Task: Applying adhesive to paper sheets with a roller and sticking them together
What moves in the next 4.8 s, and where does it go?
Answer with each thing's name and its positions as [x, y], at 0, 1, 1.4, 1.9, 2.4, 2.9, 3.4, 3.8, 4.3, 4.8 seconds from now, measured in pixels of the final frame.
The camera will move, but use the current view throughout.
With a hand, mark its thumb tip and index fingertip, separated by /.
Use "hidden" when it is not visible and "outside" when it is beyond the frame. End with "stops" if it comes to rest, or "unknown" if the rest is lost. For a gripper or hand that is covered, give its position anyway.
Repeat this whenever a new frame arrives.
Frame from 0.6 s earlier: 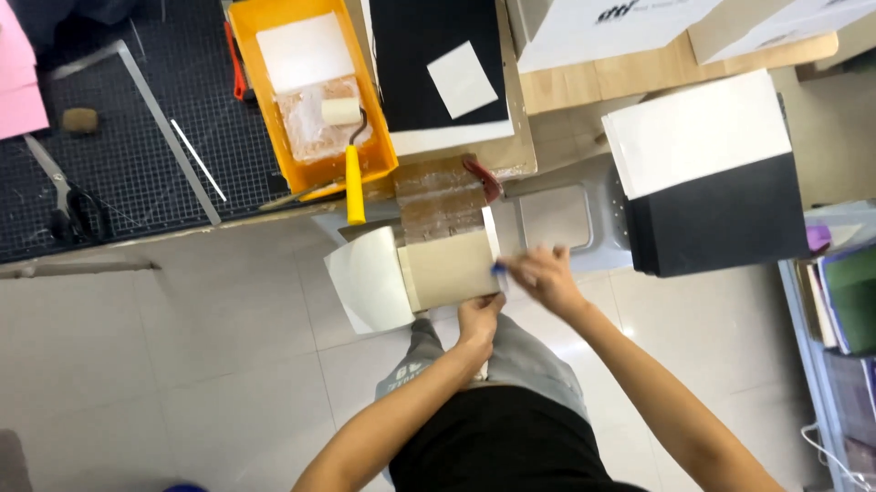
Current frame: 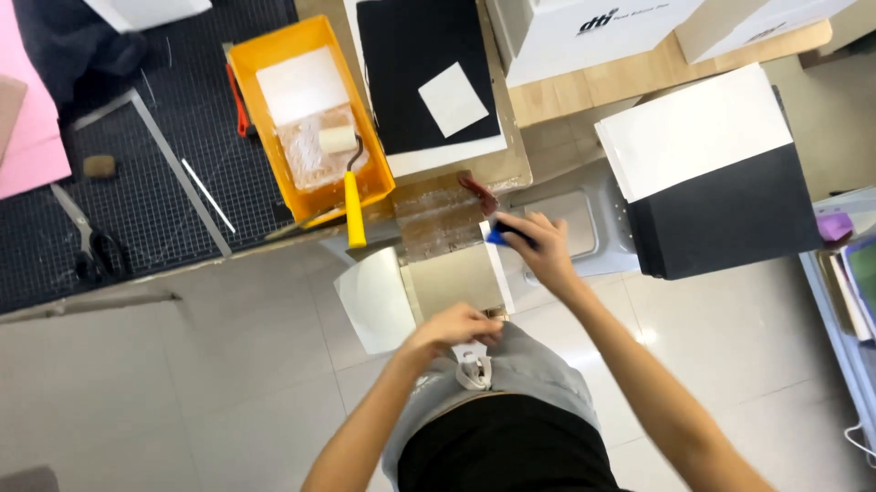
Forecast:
small paint roller with yellow handle: [350, 179] [350, 179] [350, 179] [337, 182] [307, 130] [318, 125] [513, 296] [506, 296] [440, 282] [490, 266]
blue and black squeegee: [509, 235] [525, 353] [429, 212] [446, 223] stops
left hand: [501, 324]/[501, 335] [458, 220]/[485, 214] [322, 271]/[326, 257] [317, 254]/[321, 229] [330, 344]/[339, 334] [439, 331]/[434, 324] [452, 326]/[424, 307] [393, 344]/[412, 317] [401, 342]/[400, 328] [408, 340]/[405, 326]
right hand: [507, 233]/[499, 217] [530, 323]/[514, 330] [419, 228]/[432, 196] [359, 213]/[350, 192] [329, 144]/[317, 123] [345, 139]/[341, 131] [548, 296]/[526, 293] [537, 296]/[519, 291] [470, 285]/[450, 283] [525, 267]/[500, 263]

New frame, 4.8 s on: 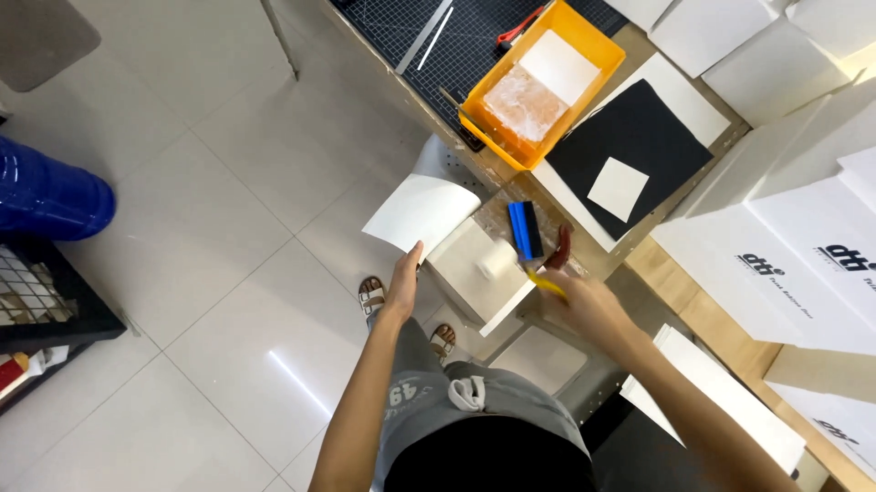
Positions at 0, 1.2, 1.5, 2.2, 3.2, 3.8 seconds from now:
small paint roller with yellow handle: [528, 272] [551, 302] [535, 305] [530, 332] [491, 275] [545, 295]
left hand: [422, 238]/[419, 240] [430, 247]/[425, 242] [426, 247]/[424, 241] [422, 248]/[424, 244] [399, 237]/[419, 237] [404, 236]/[418, 237]
right hand: [545, 301]/[533, 280] [567, 330]/[554, 309] [552, 332]/[540, 309] [552, 361]/[534, 339] [511, 302]/[499, 282] [563, 318]/[554, 302]

